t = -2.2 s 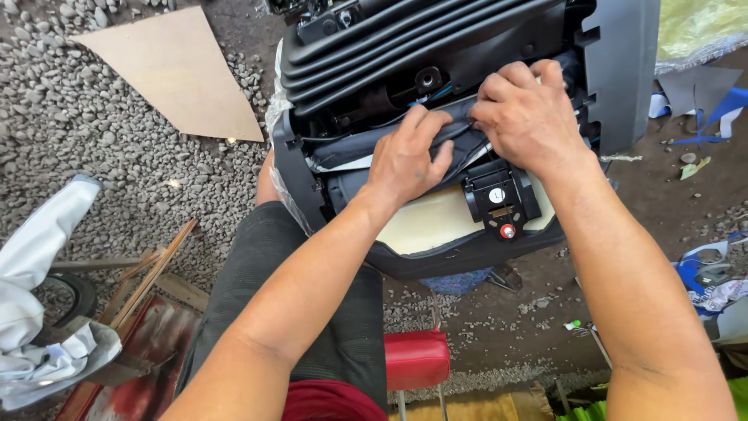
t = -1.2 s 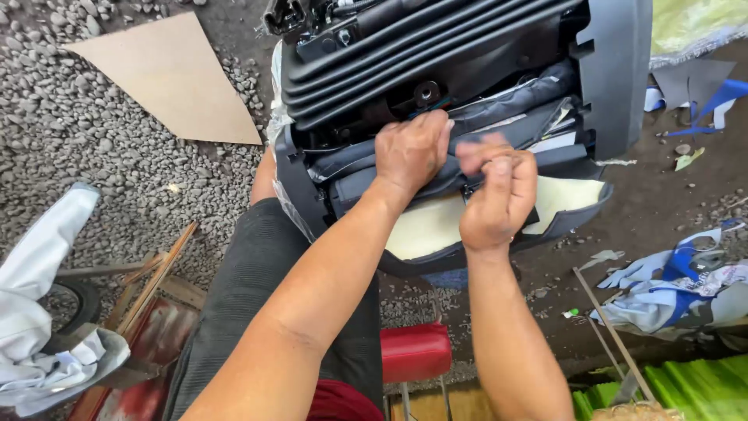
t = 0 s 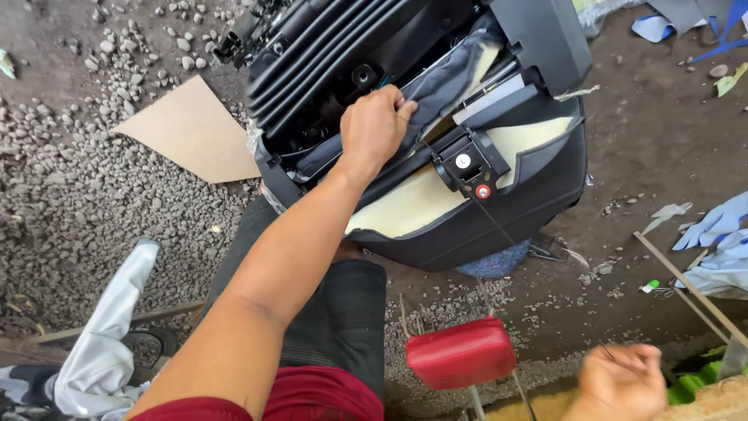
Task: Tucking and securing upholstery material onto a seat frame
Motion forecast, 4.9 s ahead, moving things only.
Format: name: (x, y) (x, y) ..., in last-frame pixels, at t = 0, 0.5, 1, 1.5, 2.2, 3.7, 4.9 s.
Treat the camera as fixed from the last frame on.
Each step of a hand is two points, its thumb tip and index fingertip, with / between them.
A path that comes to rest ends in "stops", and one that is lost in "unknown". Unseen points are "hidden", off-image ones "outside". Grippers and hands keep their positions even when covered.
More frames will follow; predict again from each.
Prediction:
black vehicle seat with grey upholstery: (427, 123) (413, 124) (398, 112) (393, 107) (396, 105) (396, 105) (382, 98)
curved needle with black thread: (614, 351) (519, 229) (408, 87) (406, 87) (408, 89) (402, 93) (422, 104)
left hand: (409, 107)/(395, 112) (404, 105)/(400, 97) (395, 105)/(392, 102) (394, 105)/(391, 102) (394, 114)/(383, 109) (386, 112)/(378, 114) (359, 127)/(367, 105)

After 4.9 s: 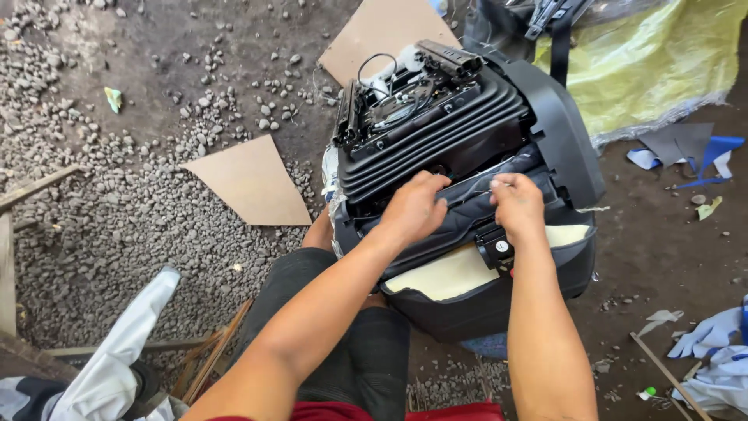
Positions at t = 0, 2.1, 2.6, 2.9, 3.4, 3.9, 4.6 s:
black vehicle seat with grey upholstery: (465, 187) (506, 204) (474, 182) (473, 178) (471, 176) (473, 163) (464, 156)
curved needle with black thread: (482, 193) hidden (476, 168) (479, 168) hidden hidden hidden
left hand: (444, 205)/(451, 190) (501, 219)/(484, 220) (471, 188)/(463, 175) (472, 181)/(469, 174) (471, 175)/(467, 177) (458, 162)/(448, 170) (450, 167)/(437, 179)

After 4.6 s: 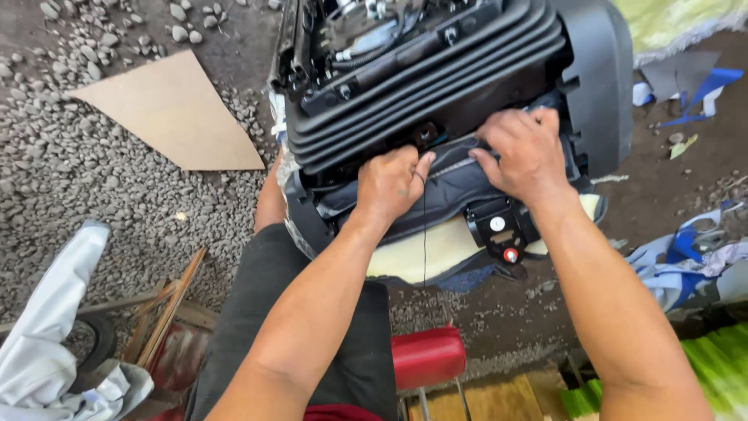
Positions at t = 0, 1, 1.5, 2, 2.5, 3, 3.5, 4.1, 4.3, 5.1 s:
black vehicle seat with grey upholstery: (450, 138) (479, 155) (467, 177) (452, 144) (445, 125) (445, 122) (451, 116) stops
curved needle with black thread: hidden (424, 344) outside (550, 304) (448, 136) (454, 135) (446, 131) (452, 136) (445, 138) (444, 133)
left hand: (430, 155)/(409, 170) (444, 177)/(419, 174) (435, 185)/(437, 178) (420, 173)/(433, 161) (411, 167)/(428, 157) (410, 164)/(427, 155) (414, 170)/(427, 155) (409, 171)/(426, 155) stops
right hand: (467, 147)/(478, 135) (435, 341)/(436, 337) (597, 409)/(599, 408) (587, 305)/(604, 301) (460, 137)/(468, 141) (460, 135)/(465, 138) (452, 134)/(461, 136) (463, 134)/(465, 140) (450, 137)/(459, 141) (450, 140)/(454, 145)

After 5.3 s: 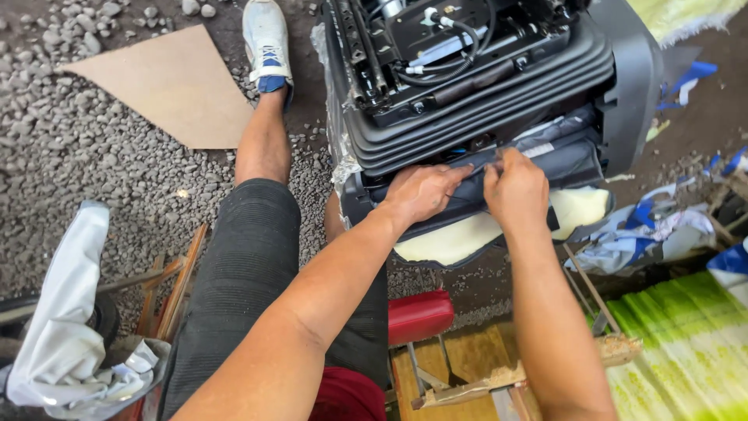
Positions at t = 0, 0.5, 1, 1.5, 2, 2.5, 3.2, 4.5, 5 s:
black vehicle seat with grey upholstery: (482, 129) (481, 130) (479, 131) (473, 129) (475, 150) (475, 150) (475, 150) (475, 150) (484, 161)
curved needle with black thread: (489, 161) (481, 153) (478, 153) (476, 145) (539, 186) (519, 247) (549, 233) (524, 330) hidden
left hand: (455, 184)/(471, 172) (452, 186)/(467, 172) (447, 187)/(462, 172) (441, 187)/(456, 173) (450, 246)/(456, 244) (427, 307)/(421, 301) outside (655, 245)/(689, 186) (501, 228)/(490, 213)
right hand: (487, 170)/(499, 159) (490, 153)/(486, 164) (487, 152)/(489, 159) (483, 149)/(485, 154) (535, 197)/(536, 179) (527, 250)/(529, 249) (564, 238)/(571, 234) (543, 356)/(543, 346) unknown

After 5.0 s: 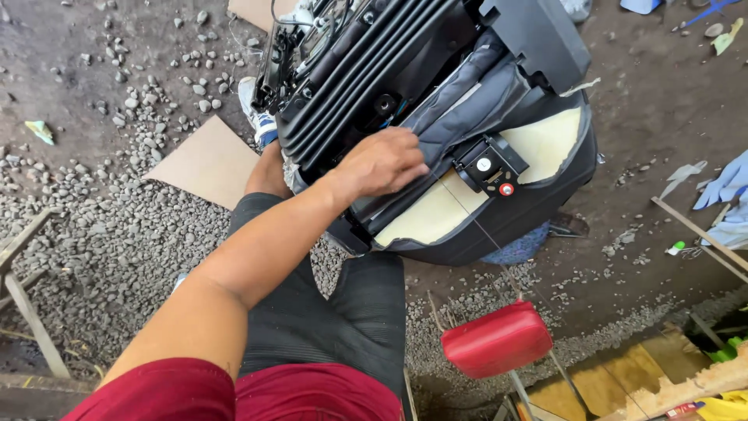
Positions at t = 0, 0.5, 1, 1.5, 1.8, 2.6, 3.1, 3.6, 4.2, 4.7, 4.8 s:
black vehicle seat with grey upholstery: (430, 126) (423, 122) (425, 111) (426, 106) (430, 100) (428, 106) (422, 101) (431, 119) (435, 122) (438, 118) (439, 118)
curved needle with black thread: hidden hidden hidden (492, 197) (370, 160) (401, 134) (423, 117) hidden hidden hidden hidden
left hand: (425, 167)/(416, 160) (396, 149)/(382, 162) (412, 219)/(412, 216) (377, 168)/(361, 166) (375, 177)/(361, 183) (364, 181)/(358, 184) (363, 164)/(359, 170) (379, 161)/(377, 161) (401, 142)/(401, 145) (413, 143)/(405, 149) (413, 142)/(407, 149)

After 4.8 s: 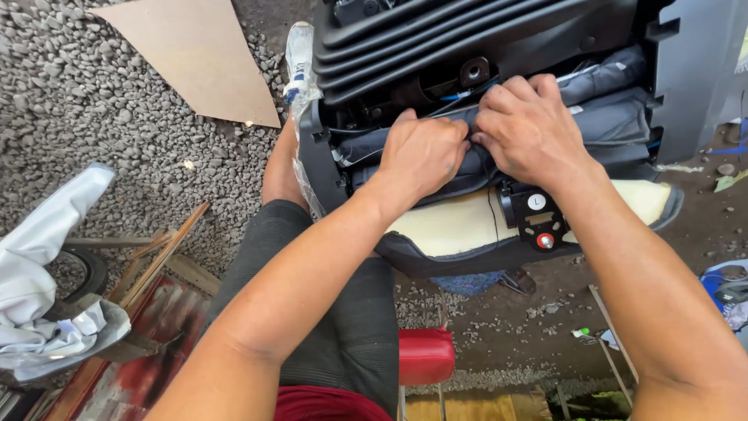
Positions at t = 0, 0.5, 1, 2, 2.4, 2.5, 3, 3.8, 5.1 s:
black vehicle seat with grey upholstery: (503, 126) (503, 119) (508, 107) (522, 142) (516, 180) (505, 176) (499, 188) (493, 164) (488, 159)
curved needle with black thread: hidden hidden (489, 150) (419, 307) (403, 343) (417, 358) (471, 415) (486, 126) (487, 132)
left hand: (463, 139)/(450, 144) (461, 128)/(456, 128) (463, 119)/(457, 120) (507, 157)/(490, 163) (484, 147)/(456, 150) (474, 155)/(457, 148) (464, 140)/(462, 139) (456, 124)/(458, 116) (442, 132)/(442, 128)
right hand: (478, 132)/(485, 129) (469, 120)/(491, 119) (491, 159)/(488, 167) (528, 297)/(509, 293) (415, 344)/(409, 345) (422, 347)/(422, 343) (472, 416)/(472, 418) (504, 140)/(509, 144) (502, 141)/(500, 147)

